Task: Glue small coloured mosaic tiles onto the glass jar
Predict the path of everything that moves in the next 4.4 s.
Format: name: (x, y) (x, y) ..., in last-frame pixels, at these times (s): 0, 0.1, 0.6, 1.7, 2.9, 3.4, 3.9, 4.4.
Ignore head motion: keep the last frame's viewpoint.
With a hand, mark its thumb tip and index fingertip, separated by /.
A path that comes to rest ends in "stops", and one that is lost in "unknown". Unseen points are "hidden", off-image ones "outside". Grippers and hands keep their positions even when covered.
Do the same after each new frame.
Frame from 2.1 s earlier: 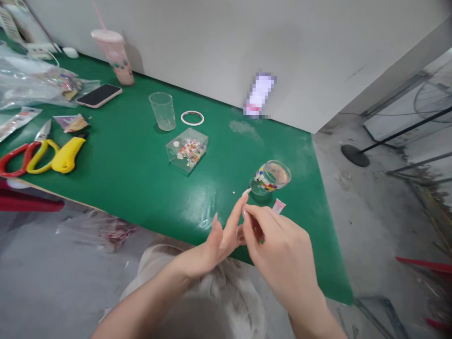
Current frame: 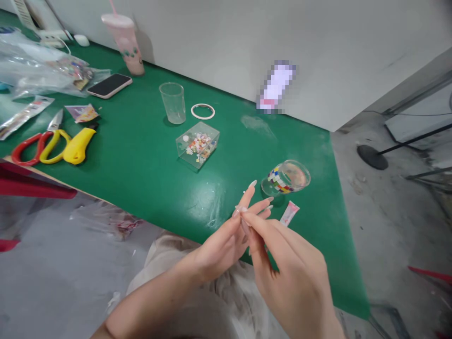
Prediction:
left hand: (237, 202)/(249, 187) (239, 203)/(249, 186) (241, 203)/(245, 187) (243, 204)/(249, 186) (230, 207)/(223, 220) (242, 230)/(229, 200) (308, 279)/(335, 289) (301, 264)/(346, 266)
right hand: (253, 230)/(238, 217) (254, 230)/(239, 215) (250, 224)/(242, 214) (261, 225)/(246, 216) (261, 233)/(265, 237) (288, 233)/(279, 223) (352, 325)/(391, 310) (307, 327)/(302, 265)

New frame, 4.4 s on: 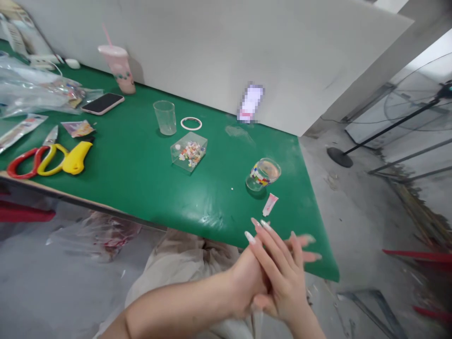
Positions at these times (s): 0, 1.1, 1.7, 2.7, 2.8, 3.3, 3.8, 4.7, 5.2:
clear square container of tiles: (189, 152) (190, 150) (200, 141) (201, 145) stops
left hand: (271, 222)/(303, 223) (190, 165)/(192, 155) (198, 135)/(193, 142) unknown
right hand: (280, 269)/(275, 229) (301, 190)/(314, 191) (319, 193)/(324, 194) (309, 192)/(316, 194) (309, 191)/(316, 194) (309, 191)/(316, 193) (307, 191)/(313, 193) stops

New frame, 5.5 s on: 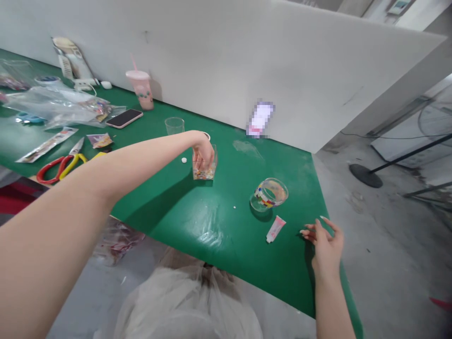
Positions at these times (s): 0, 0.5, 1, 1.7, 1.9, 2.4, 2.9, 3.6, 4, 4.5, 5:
small white mosaic tile: hidden hidden hidden hidden hidden (197, 191) (205, 190) (242, 224) (237, 216) (238, 219) (240, 221)
left hand: (203, 171)/(206, 175) (205, 164)/(212, 168) (195, 160)/(209, 167) (190, 161)/(205, 162) (189, 160)/(204, 161) (205, 161)/(201, 159) (206, 191)/(198, 192) (248, 214)/(240, 232) (242, 215)/(239, 229) (242, 214)/(250, 226) (232, 214)/(252, 222)
right hand: (314, 219)/(322, 220) (309, 219)/(313, 219) (307, 219)/(312, 219) (307, 218)/(311, 219) (307, 219)/(311, 219) (307, 219)/(312, 220) (305, 217)/(309, 217) (243, 237)/(245, 218) (243, 230)/(233, 217) (240, 235)/(240, 214) (270, 220)/(280, 240)

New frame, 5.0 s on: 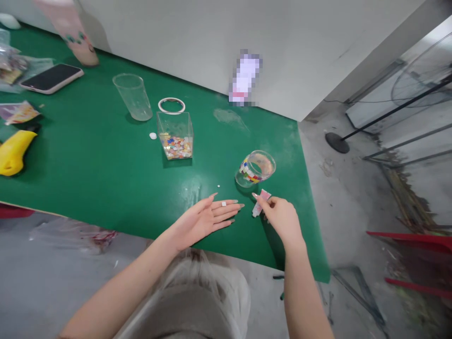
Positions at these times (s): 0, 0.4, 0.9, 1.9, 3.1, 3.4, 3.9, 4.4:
pink glue tube: (261, 202) (265, 204) (259, 202) (246, 201) stops
left hand: (216, 196)/(237, 202) (216, 197)/(237, 201) (218, 198)/(236, 201) (217, 197)/(235, 201) (217, 199)/(233, 202) (217, 199)/(231, 202) stops
right hand: (256, 196)/(265, 215) (259, 198)/(266, 208) (260, 196)/(249, 203) (235, 195)/(234, 199) stops

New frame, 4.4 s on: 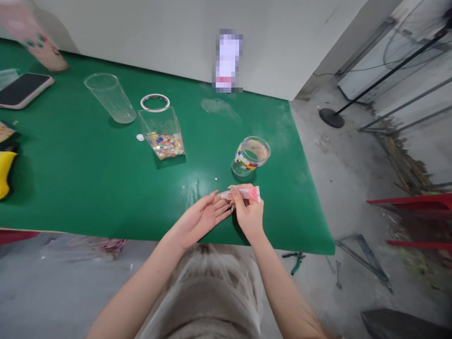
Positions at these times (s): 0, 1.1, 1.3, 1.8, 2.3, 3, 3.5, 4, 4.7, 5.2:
glass jar with mosaic tiles: (251, 156) (251, 156) (251, 156) (251, 156) (251, 156) (251, 156) (250, 157) (250, 157) (248, 172) (243, 177)
pink glue tube: (242, 193) (242, 194) (242, 196) (240, 198) (254, 197) (261, 187) (258, 195) stops
left hand: (216, 194)/(226, 194) (220, 198)/(232, 194) (222, 199)/(234, 195) (222, 199)/(233, 196) (220, 199)/(232, 194) (210, 192)/(231, 192) (210, 190)/(230, 191) (208, 188)/(228, 192) (213, 164)/(245, 173) (213, 165)/(246, 174)
right hand: (233, 190)/(231, 192) (232, 191)/(231, 192) (232, 192)/(230, 194) (231, 193)/(230, 195) (243, 190)/(242, 192) (252, 184)/(271, 173) unknown

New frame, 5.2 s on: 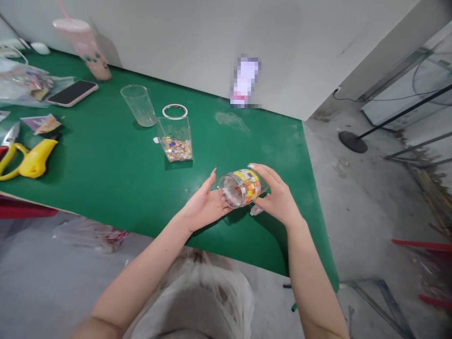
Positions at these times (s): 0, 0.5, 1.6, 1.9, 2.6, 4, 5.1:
glass jar with mosaic tiles: (242, 187) (238, 190) (235, 194) (235, 195) (242, 185) stops
left hand: (216, 172)/(247, 185) (216, 173)/(246, 184) (215, 175)/(244, 187) (214, 175)/(243, 190) (207, 171)/(239, 188) (207, 171)/(238, 186) (205, 171)/(238, 185)
right hand: (255, 193)/(249, 168) (250, 194)/(245, 169) (246, 197)/(241, 173) (247, 197)/(242, 173) (251, 189)/(255, 165) (253, 189)/(250, 168) (254, 189)/(252, 166)

